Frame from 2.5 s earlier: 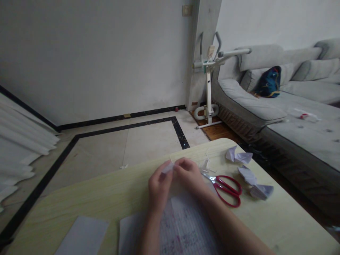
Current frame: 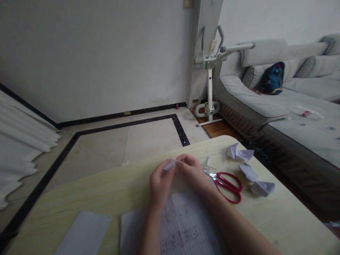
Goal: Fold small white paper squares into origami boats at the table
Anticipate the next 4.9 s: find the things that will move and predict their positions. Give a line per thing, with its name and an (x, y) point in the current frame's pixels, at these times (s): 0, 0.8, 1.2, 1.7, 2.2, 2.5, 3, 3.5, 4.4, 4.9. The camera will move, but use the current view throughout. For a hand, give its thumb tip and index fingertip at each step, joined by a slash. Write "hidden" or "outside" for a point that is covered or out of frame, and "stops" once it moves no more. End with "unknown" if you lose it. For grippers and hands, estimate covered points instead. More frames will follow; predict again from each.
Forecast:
left hand: (174, 166)/(172, 160) (169, 165)/(171, 166) (168, 166)/(172, 169) (169, 167)/(172, 171) (169, 168)/(173, 172) (169, 167)/(172, 172) (166, 167)/(171, 168) (169, 164)/(171, 168) (168, 163)/(172, 164) (168, 163)/(172, 168)
right hand: (176, 163)/(177, 164) (176, 161)/(176, 161) (173, 165)/(174, 166) (173, 169)/(172, 167) (174, 169)/(173, 168) (173, 168)/(172, 168) (173, 168)/(170, 168) (174, 168)/(171, 168) (173, 163)/(173, 166) (174, 163)/(174, 166)

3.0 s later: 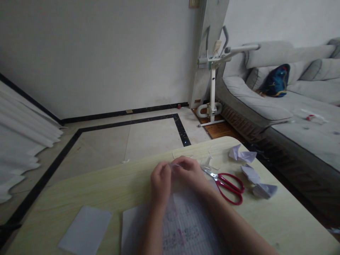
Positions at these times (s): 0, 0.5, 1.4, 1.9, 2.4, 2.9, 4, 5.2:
small folded white paper: (173, 166) (177, 164) (172, 162) (172, 162) (172, 162) (175, 161) (176, 163) (179, 161)
left hand: (168, 165)/(173, 167) (171, 163)/(173, 166) (171, 161)/(174, 163) (170, 162)/(174, 167) (169, 161)/(173, 159) (175, 163)/(174, 161) (176, 164)/(175, 161) (177, 165)/(179, 171)
right hand: (175, 167)/(172, 167) (176, 167)/(173, 167) (175, 162)/(175, 164) (176, 161)/(176, 165) (175, 162)/(175, 165) (176, 160)/(177, 166) (179, 161)/(182, 168) (177, 161)/(179, 166)

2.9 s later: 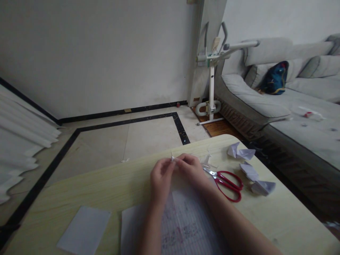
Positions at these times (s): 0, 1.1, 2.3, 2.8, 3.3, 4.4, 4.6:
left hand: (173, 161)/(172, 160) (175, 162)/(174, 160) (175, 164)/(178, 169) (175, 164)/(177, 171) (175, 165)/(177, 172) (173, 163)/(175, 170) (170, 161)/(172, 162)

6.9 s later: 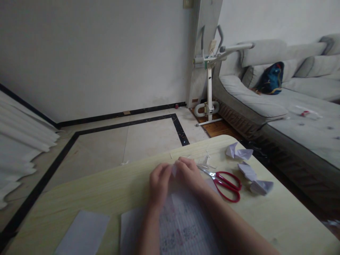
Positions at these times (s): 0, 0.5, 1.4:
small folded white paper: (174, 169) (175, 170) (172, 161)
left hand: (172, 166)/(172, 173) (172, 165)/(173, 166) (170, 164)/(170, 159)
right hand: (177, 164)/(180, 173) (177, 164)/(180, 173) (174, 163)/(174, 159)

